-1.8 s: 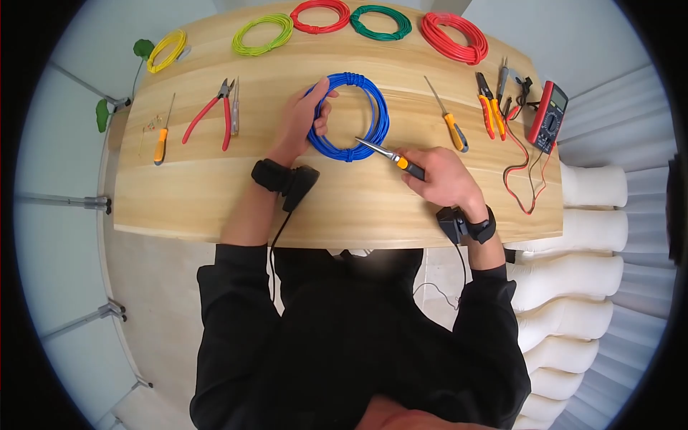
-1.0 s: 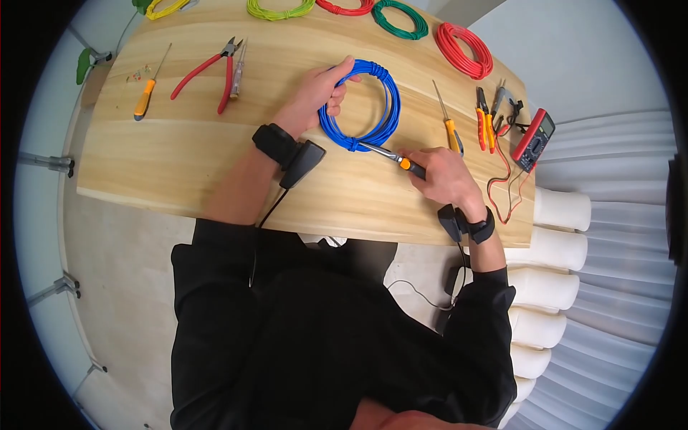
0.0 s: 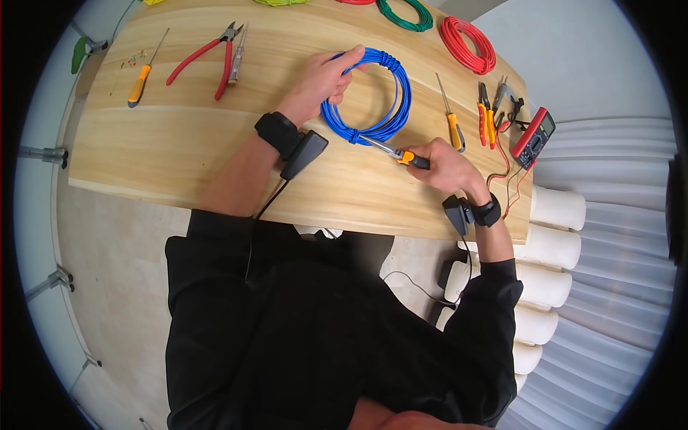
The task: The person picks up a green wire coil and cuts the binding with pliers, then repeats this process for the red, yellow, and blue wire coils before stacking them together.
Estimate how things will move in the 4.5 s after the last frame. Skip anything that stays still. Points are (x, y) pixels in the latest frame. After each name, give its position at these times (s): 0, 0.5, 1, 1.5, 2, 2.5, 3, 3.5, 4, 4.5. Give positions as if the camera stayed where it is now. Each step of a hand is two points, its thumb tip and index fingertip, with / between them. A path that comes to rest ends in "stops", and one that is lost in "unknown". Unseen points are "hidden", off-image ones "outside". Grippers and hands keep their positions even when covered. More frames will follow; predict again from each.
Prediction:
blue wire coil: (367, 96) (370, 99) (370, 97) (373, 96) (375, 90) (367, 80) (369, 90) (369, 98) (364, 106) (361, 110)
orange and black needle-nose pliers: (405, 157) (406, 160) (405, 160) (408, 157) (407, 155) (441, 138) (427, 123) (423, 116) (424, 122) (419, 123)
left hand: (359, 49)/(364, 71) (370, 54)/(372, 74) (371, 55)/(372, 74) (369, 56)/(374, 73) (368, 53)/(373, 70) (350, 41)/(362, 57) (353, 47)/(364, 64) (356, 50)/(367, 70) (360, 56)/(365, 78) (360, 62)/(362, 83)
right hand: (415, 170)/(403, 158) (407, 173)/(398, 173) (412, 172)/(403, 174) (419, 178)/(419, 169) (423, 174)/(425, 161) (445, 159)/(444, 144) (425, 140)/(425, 126) (426, 132)/(427, 123) (429, 137)/(429, 130) (426, 139)/(435, 127)

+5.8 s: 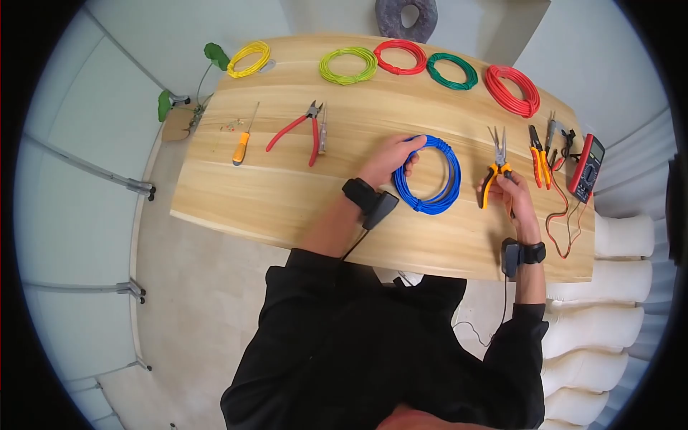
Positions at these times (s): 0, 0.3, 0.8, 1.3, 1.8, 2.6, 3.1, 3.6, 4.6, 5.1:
blue wire coil: (427, 174) (427, 174) (427, 176) (426, 176) (415, 172) (304, 39) (300, 54) (305, 56) stops
yellow wire coil: (248, 59) (248, 59) (248, 59) (248, 59) (248, 59) (248, 59) (248, 59) (248, 59) (243, 59) (315, 63)
left hand: (424, 137)/(422, 150) (426, 141)/(423, 152) (424, 149)/(419, 158) (423, 149)/(419, 156) (411, 145)/(408, 154) (306, 17)/(306, 23) (304, 67)/(297, 57) (308, 68)/(303, 59) (238, 57)/(236, 58) (283, 36)/(301, 42)

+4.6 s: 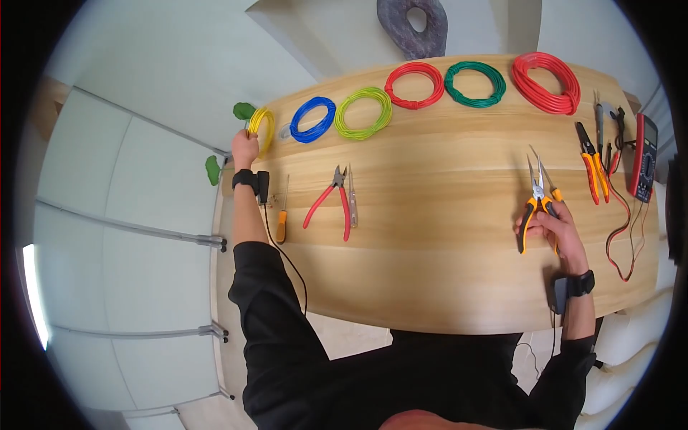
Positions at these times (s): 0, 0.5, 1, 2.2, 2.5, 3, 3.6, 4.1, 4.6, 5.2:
yellow wire coil: (260, 132) (314, 149) (463, 194) (460, 195) (462, 194) (455, 194) (441, 185) (435, 183) (453, 184) (462, 201)
orange and black needle-nose pliers: (539, 202) (538, 200) (537, 200) (537, 203) (536, 202) (532, 227) (517, 242) stops
left hand: (253, 135)/(252, 135) (264, 138)/(284, 140) (417, 170)/(436, 184) (406, 178)/(441, 178) (406, 181)/(443, 176) (455, 209)/(458, 169) (469, 216)/(462, 174) (470, 211)/(472, 189) (474, 233)/(470, 179) (473, 237)/(481, 210)
right hand: (540, 213)/(529, 203) (538, 211)/(529, 205) (537, 211)/(528, 213) (537, 216)/(527, 215) (537, 213)/(527, 211) (527, 249)/(525, 227) (526, 257)/(518, 231) (527, 259)/(518, 234) (530, 257)/(524, 236) (531, 262)/(529, 253)

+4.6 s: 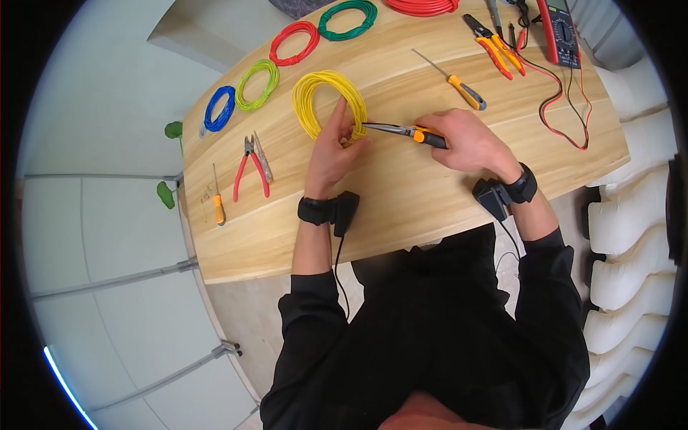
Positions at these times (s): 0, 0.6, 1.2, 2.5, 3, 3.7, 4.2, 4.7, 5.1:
yellow wire coil: (329, 106) (341, 118) (343, 121) (347, 123) (346, 124) (344, 124) (346, 124) (329, 120) (326, 110)
orange and black needle-nose pliers: (417, 134) (413, 141) (414, 138) (408, 137) (407, 137) (402, 145) (409, 147) (422, 131) (401, 133)
left hand: (368, 142)/(345, 96) (367, 146)/(363, 118) (363, 147)/(367, 126) (365, 151)/(371, 130) (364, 152)/(369, 132) (363, 152)/(369, 132) (366, 151)/(371, 130) (350, 137)/(349, 119) (335, 126)/(326, 109)
right hand: (437, 145)/(421, 127) (439, 149)/(437, 143) (441, 145)/(442, 141) (439, 144)/(442, 139) (436, 138)/(424, 132) (430, 140)/(419, 125) (434, 150)/(422, 128) (441, 149)/(435, 137) (416, 146)/(411, 144)

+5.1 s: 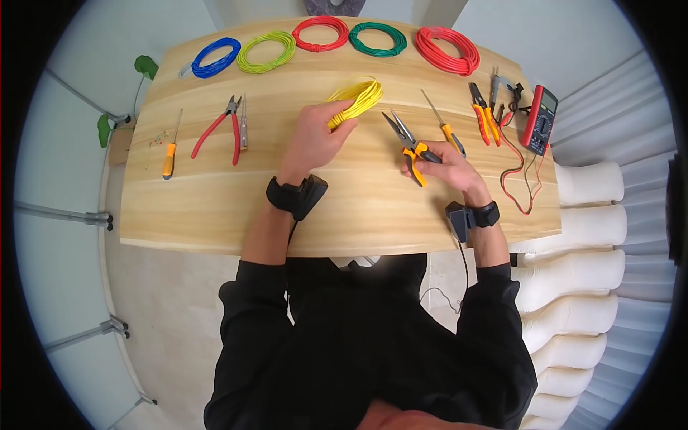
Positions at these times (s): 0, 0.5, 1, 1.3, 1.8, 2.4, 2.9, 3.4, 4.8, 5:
yellow wire coil: (353, 103) (356, 107) (345, 108) (343, 108) (345, 109) (354, 115) (360, 119) (375, 119) stops
orange and black needle-nose pliers: (415, 150) (410, 143) (406, 150) (404, 151) (405, 150) (469, 109) (455, 108) stops
left hand: (355, 121)/(352, 103) (323, 95)/(341, 89) (310, 93)/(326, 88) (305, 91)/(323, 87) (315, 94)/(322, 96) (332, 106)/(334, 112) (336, 110)/(338, 111) (346, 111)/(350, 102) (390, 147)/(398, 138) (389, 145)/(399, 138)
right hand: (415, 167)/(408, 164) (412, 163)/(398, 152) (410, 167)/(396, 159) (408, 170)/(394, 162) (408, 166)/(396, 159) (463, 116)/(469, 119) (454, 116)/(465, 111) (408, 120)/(403, 108) (379, 155)/(377, 147) (379, 155)/(378, 148)

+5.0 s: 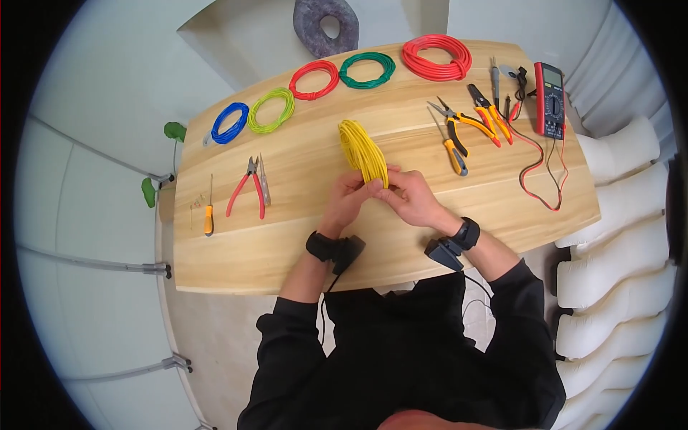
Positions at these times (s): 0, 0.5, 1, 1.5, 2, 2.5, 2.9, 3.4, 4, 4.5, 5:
yellow wire coil: (363, 155) (364, 154) (367, 153) (366, 154) (386, 162) (381, 162) (377, 174) (389, 170) (386, 179) (381, 190) (375, 188)
left hand: (380, 182)/(391, 171) (378, 180)/(393, 172) (384, 187)/(392, 176) (376, 181)/(392, 174) (371, 175)/(385, 162) (323, 150)/(364, 150) (342, 155)/(355, 165) (361, 163)/(368, 151) (340, 154)/(363, 174) (360, 162)/(362, 174) (350, 159)/(354, 163)
right hand: (374, 192)/(373, 186) (374, 194)/(372, 183) (374, 194)/(374, 183) (376, 193)/(374, 183) (377, 195)/(379, 173) (387, 196)/(378, 186) (378, 212)/(376, 197) (377, 211)/(378, 191) (383, 221)/(376, 210) (376, 215)/(379, 210) (376, 202)/(384, 202)

